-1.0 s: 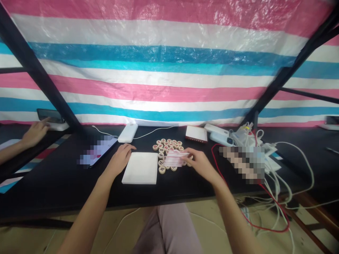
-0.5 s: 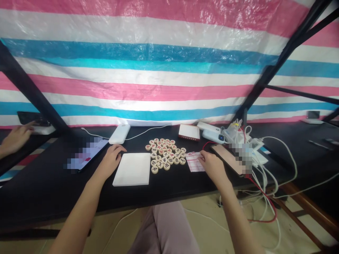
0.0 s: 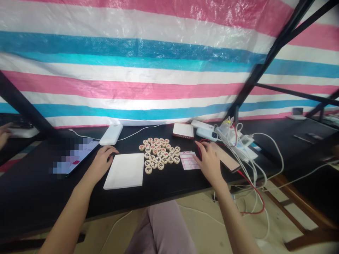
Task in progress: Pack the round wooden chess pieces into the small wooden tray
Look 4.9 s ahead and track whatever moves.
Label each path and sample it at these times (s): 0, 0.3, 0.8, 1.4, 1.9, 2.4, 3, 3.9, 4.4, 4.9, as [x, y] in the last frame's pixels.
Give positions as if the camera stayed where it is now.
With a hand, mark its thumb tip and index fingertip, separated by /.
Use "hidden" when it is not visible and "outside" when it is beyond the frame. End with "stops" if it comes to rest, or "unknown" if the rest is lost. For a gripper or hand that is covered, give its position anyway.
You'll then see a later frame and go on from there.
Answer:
folded white chessboard sheet with red grid: [190, 160] [190, 160] [190, 160] [190, 160] [189, 160] [191, 173] [190, 178] [129, 170] [128, 176] [127, 175]
left hand: [112, 156]/[118, 155] [112, 155]/[118, 155] [113, 154]/[117, 155] [108, 157]/[117, 156] [106, 159]/[117, 156] [108, 159]/[117, 157] [109, 156]/[117, 156] [119, 156]/[119, 158] stops
right hand: [197, 154]/[197, 142] [218, 153]/[219, 146] [220, 152]/[218, 147] [217, 152]/[215, 146] [184, 171]/[182, 160] [192, 171]/[185, 162] [189, 174]/[186, 170] [129, 167]/[131, 163] [126, 172]/[128, 167] [126, 170]/[124, 157]

